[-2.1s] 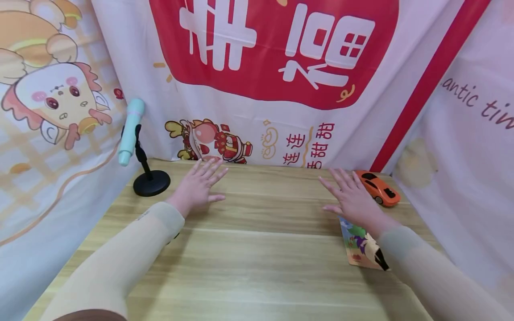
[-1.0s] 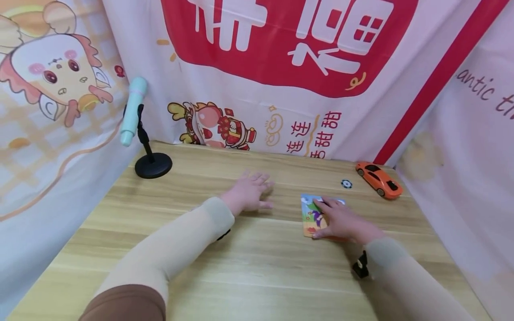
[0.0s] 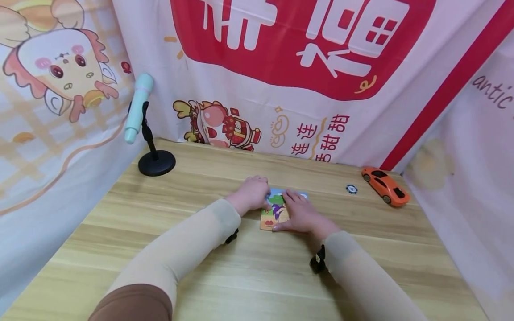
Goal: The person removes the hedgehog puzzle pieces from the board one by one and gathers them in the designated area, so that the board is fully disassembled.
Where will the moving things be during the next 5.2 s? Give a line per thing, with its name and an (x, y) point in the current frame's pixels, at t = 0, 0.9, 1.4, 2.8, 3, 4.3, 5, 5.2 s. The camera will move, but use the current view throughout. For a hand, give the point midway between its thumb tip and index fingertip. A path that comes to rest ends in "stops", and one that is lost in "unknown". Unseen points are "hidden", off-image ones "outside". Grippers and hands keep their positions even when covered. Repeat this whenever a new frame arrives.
blue and green corner puzzle piece: (271, 194) (272, 195) (272, 194) (214, 181) stops
left hand: (267, 201) (268, 196) (269, 192) (209, 173) (208, 173) (279, 198) stops

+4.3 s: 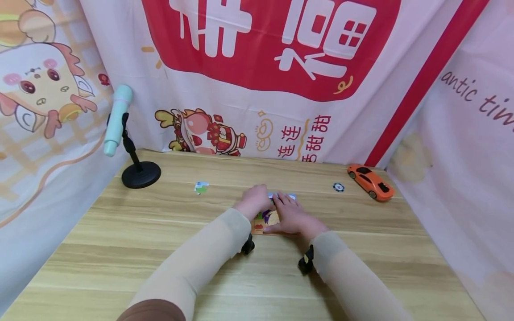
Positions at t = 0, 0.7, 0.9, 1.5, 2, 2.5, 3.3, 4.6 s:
green and purple puzzle piece: hidden (273, 198) (274, 198) (267, 195) (228, 190) stops
left hand: (266, 201) (267, 199) (267, 200) (255, 191) (215, 186) (213, 185) (276, 205) (280, 205)

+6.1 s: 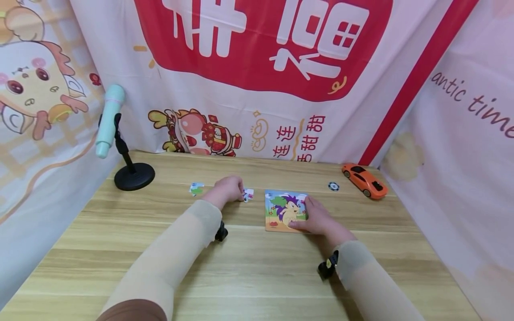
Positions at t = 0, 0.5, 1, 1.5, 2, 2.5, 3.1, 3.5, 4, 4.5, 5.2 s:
puzzle piece with purple spikes and grass: (275, 210) (275, 210) (275, 210) (275, 210) (278, 208) (277, 208) (277, 208) (276, 208) (256, 202) (203, 208) (190, 210)
left hand: (240, 195) (269, 205) (270, 207) (271, 207) (271, 205) (270, 202) (270, 201) (270, 200) (249, 195) (196, 199) (191, 194)

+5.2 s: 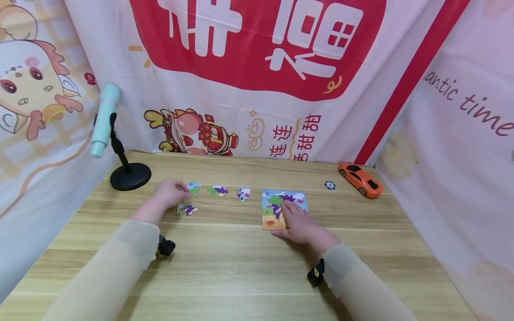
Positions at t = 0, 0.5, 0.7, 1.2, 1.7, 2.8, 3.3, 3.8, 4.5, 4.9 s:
beige hedgehog face puzzle piece: hidden hidden hidden hidden (287, 210) (287, 210) (287, 209) (254, 199) (215, 212) (217, 211)
left hand: (187, 193) (249, 194) (267, 204) (277, 212) (278, 212) (278, 211) (278, 209) (246, 202) (206, 213) (210, 209)

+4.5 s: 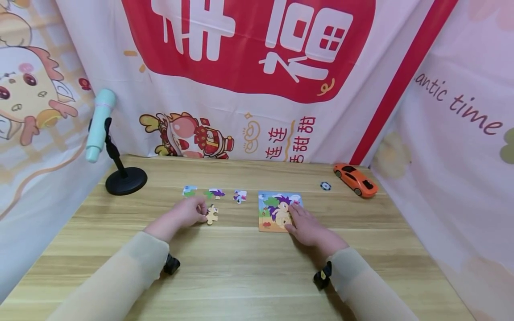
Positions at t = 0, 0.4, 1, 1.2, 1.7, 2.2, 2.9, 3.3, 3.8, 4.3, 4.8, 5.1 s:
beige and light blue edge puzzle piece: hidden hidden hidden hidden hidden (295, 212) (294, 211) (294, 210) (292, 207) (259, 195) (235, 213) (236, 213)
left hand: (202, 215) (206, 212) (266, 210) (279, 215) (284, 213) (284, 213) (284, 211) (282, 208) (279, 204) (249, 194) (225, 209) (226, 211)

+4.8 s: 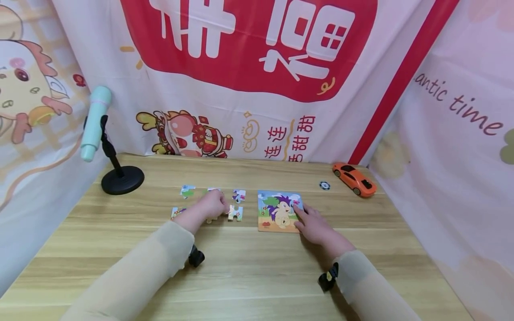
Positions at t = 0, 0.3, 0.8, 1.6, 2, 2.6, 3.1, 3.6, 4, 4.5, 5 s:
orange corner puzzle piece with red spot: (266, 225) (266, 225) (266, 225) (266, 225) (269, 226) (268, 226) (267, 224) (254, 219) (203, 227) (169, 239) (170, 240)
left hand: (224, 208) (225, 211) (237, 203) (263, 220) (263, 220) (264, 219) (261, 215) (244, 211) (197, 216) (163, 230) (187, 215)

